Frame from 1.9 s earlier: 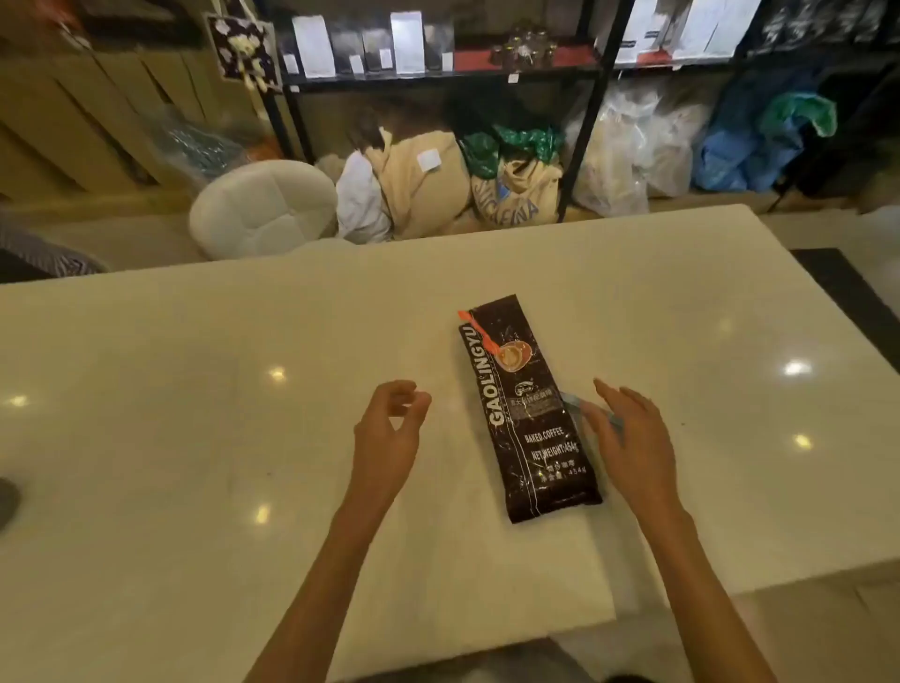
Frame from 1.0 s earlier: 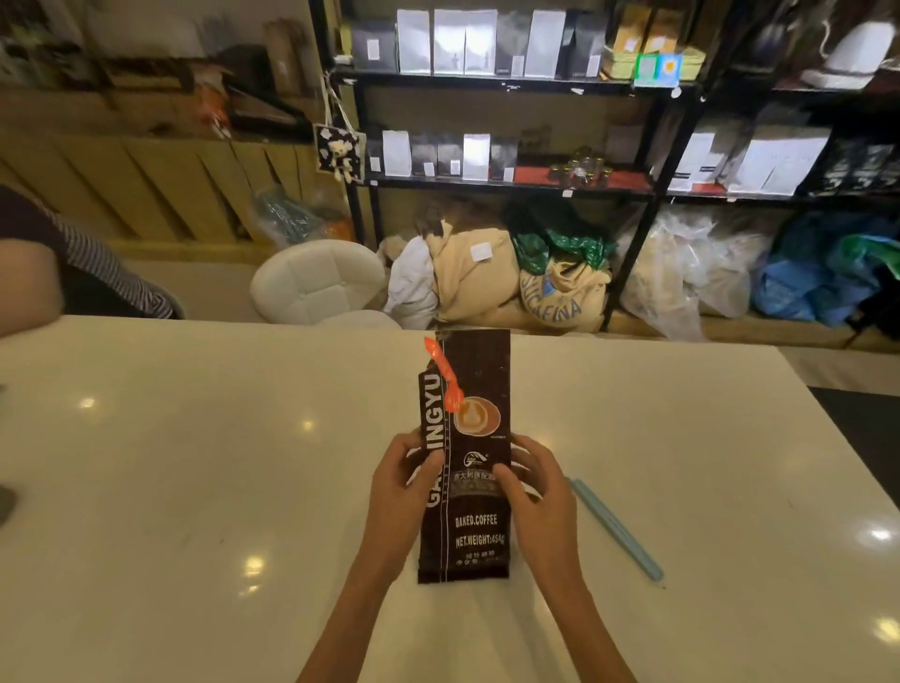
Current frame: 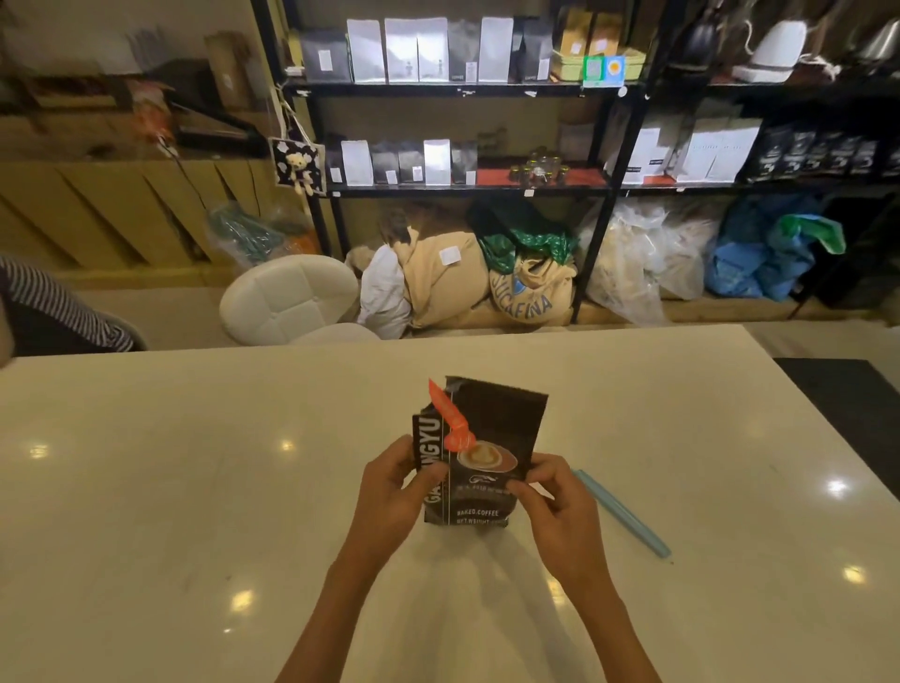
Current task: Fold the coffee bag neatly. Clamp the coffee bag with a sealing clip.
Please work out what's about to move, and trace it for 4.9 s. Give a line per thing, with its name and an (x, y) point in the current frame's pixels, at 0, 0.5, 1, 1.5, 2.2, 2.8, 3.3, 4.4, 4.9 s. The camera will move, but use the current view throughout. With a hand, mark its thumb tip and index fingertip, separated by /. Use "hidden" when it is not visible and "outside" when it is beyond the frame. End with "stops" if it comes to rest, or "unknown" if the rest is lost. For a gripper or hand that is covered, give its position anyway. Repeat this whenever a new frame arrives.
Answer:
dark brown coffee bag: (475, 458) (464, 431) (460, 446) (465, 492) (469, 478) (458, 520) (460, 524) (456, 506) (468, 509)
light blue sealing clip: (623, 514) (623, 514) (623, 514) (623, 514) (623, 514) (623, 514) (546, 476) (525, 480) (512, 460)
left hand: (438, 465)/(446, 444) (432, 426)/(430, 420) (428, 440)/(434, 402) (434, 430)/(440, 437) (430, 427)/(448, 446) (431, 463)/(426, 450) (435, 463)/(447, 467) (426, 448)/(444, 459) (448, 463)/(425, 431)
right hand: (514, 481)/(517, 484) (501, 424)/(513, 420) (493, 437)/(495, 410) (501, 429)/(494, 434) (503, 420)/(486, 430) (582, 500)/(578, 481) (561, 473)/(536, 471) (561, 502)/(552, 488) (531, 472)/(530, 459)

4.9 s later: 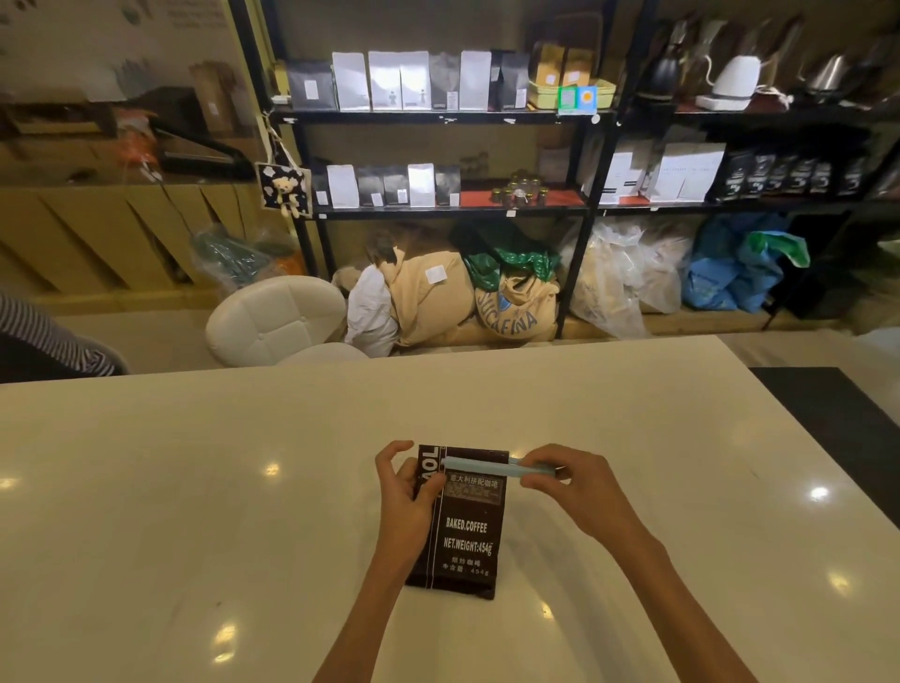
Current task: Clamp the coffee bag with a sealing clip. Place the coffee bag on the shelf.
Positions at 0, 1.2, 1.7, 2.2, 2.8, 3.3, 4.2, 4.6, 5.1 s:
dark brown coffee bag: (461, 521) (466, 513) (465, 513) (466, 509) (467, 510) (467, 510) (499, 443) (584, 462) (688, 473)
light blue sealing clip: (503, 469) (464, 452) (461, 452) (460, 450) (458, 450) (461, 450) (502, 380) (602, 394) (706, 401)
left hand: (440, 476)/(417, 445) (435, 446)/(429, 437) (436, 448)/(429, 441) (433, 444)/(438, 438) (430, 446)/(436, 440) (431, 446)/(440, 440) (461, 417)/(467, 408) (547, 445)/(550, 436) (654, 448)/(657, 441)
right hand: (522, 482)/(520, 468) (491, 457)/(503, 438) (471, 452)/(483, 447) (469, 448)/(483, 446) (468, 450)/(482, 446) (468, 452)/(482, 448) (535, 409)/(516, 427) (621, 438)/(586, 435) (731, 470)/(695, 471)

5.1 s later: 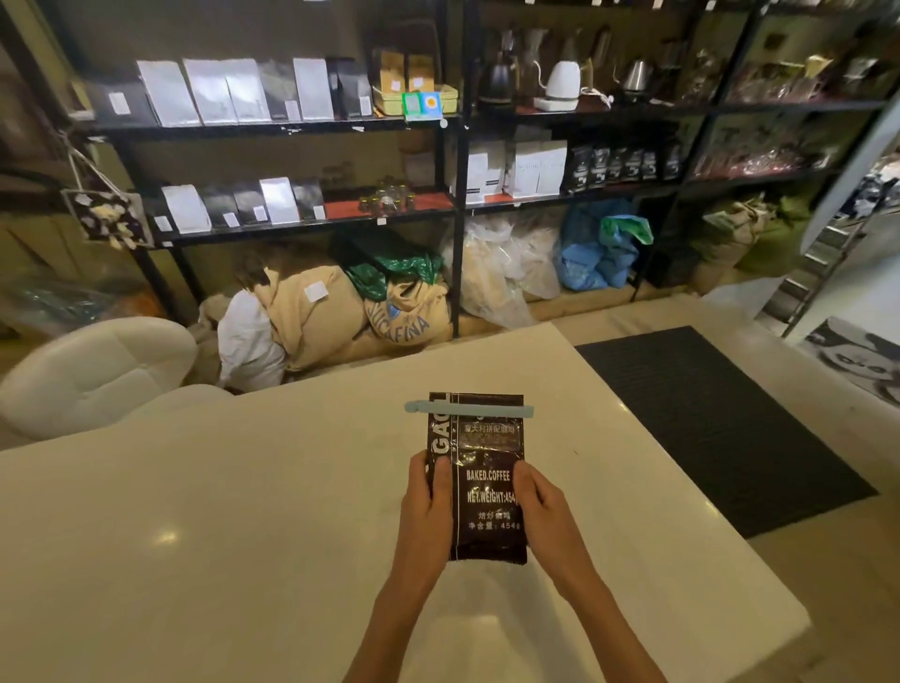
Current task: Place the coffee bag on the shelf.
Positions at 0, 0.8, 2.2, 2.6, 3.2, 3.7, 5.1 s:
dark brown coffee bag: (480, 477) outside (751, 203) (612, 184) (465, 162) (373, 161) (340, 199)
light blue sealing clip: (470, 408) outside (744, 178) (598, 162) (453, 142) (364, 143) (340, 189)
left hand: (444, 460)/(452, 450) outside (744, 197)/(737, 197) (603, 182)/(595, 181) (461, 161)/(455, 160) (367, 163)/(361, 160) (318, 188)/(318, 184)
right hand: (516, 466)/(490, 473) outside (770, 203)/(758, 199) (622, 183)/(620, 172) (475, 161)/(468, 159) (380, 160)/(377, 157) (344, 199)/(343, 195)

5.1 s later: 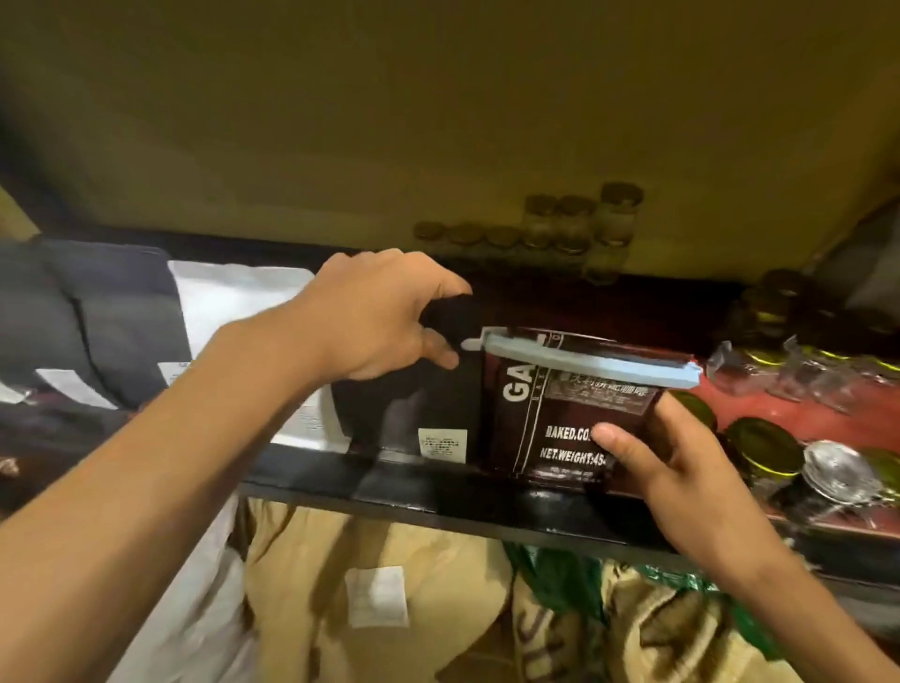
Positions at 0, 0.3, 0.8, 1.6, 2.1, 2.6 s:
dark brown coffee bag: (570, 415) (571, 409) (553, 409) (541, 408) stops
light blue sealing clip: (585, 359) (586, 352) (559, 346) (542, 344) stops
left hand: (469, 354)/(478, 315) (464, 354)/(485, 287) (496, 331)/(513, 314) (469, 356)/(473, 334) (469, 351)/(483, 323) (465, 364)/(501, 271)
right hand: (596, 428)/(592, 395) (594, 423)/(587, 379) (619, 333)/(658, 247) (532, 368)/(512, 315) (529, 374)/(509, 300) (533, 413)/(529, 294)

